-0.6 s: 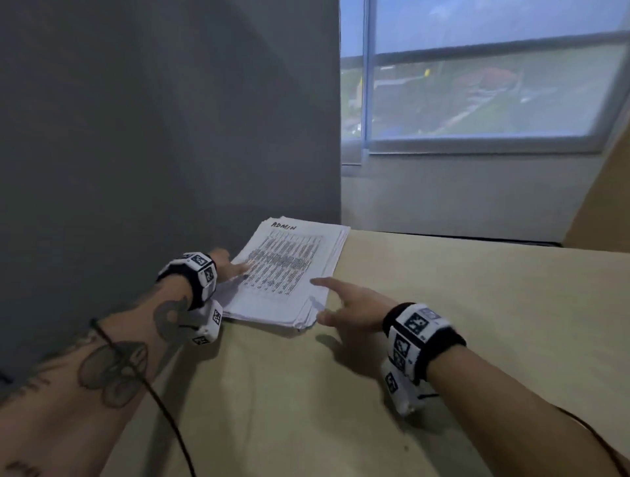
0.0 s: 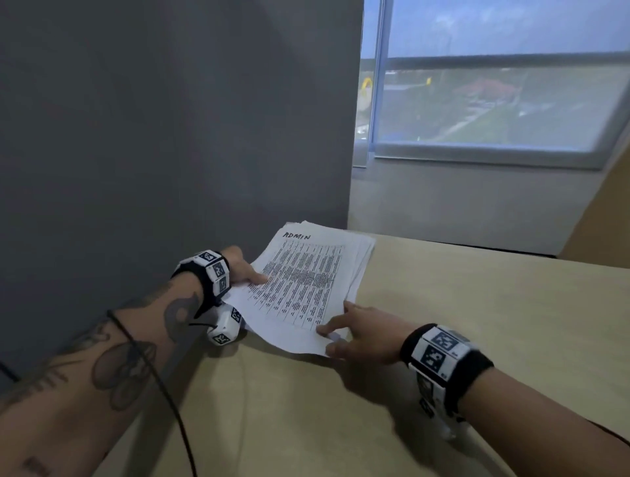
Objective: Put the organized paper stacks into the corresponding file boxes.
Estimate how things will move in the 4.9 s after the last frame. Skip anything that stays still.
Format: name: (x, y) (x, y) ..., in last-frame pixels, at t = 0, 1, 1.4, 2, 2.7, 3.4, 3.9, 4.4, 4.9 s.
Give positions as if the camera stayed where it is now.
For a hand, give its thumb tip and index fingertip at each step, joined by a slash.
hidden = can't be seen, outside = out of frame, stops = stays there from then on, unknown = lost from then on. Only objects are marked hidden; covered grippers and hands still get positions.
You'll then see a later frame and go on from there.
paper stack marked ADMIN: (304, 282) (620, 229) (622, 262) outside outside (613, 325) outside outside (623, 259)
left hand: (271, 280)/(245, 279) (569, 233)/(540, 217) (563, 245)/(537, 236) (568, 251)/(543, 253) (545, 239)/(521, 219) (519, 312)/(493, 279) (629, 271)/(559, 159) (615, 223)/(583, 213) (589, 290)/(536, 270)
right hand: (325, 348)/(315, 328) outside outside outside outside outside outside outside outside

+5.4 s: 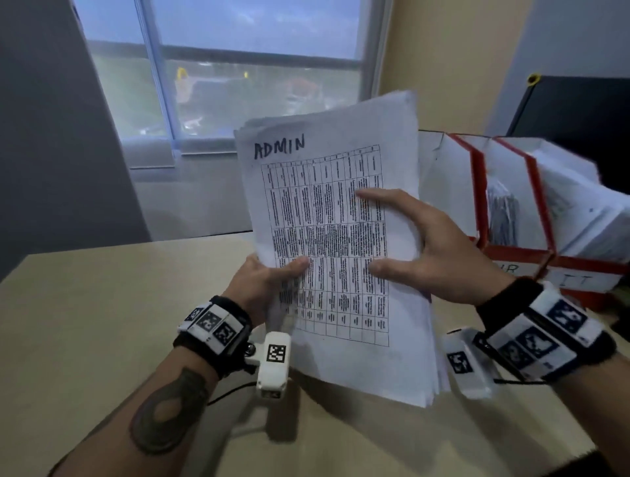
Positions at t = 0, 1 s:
paper stack marked ADMIN: (335, 246) (447, 163)
left hand: (315, 262)/(301, 273) (304, 347)/(313, 293)
right hand: (367, 268)/(358, 195) (451, 138)/(450, 92)

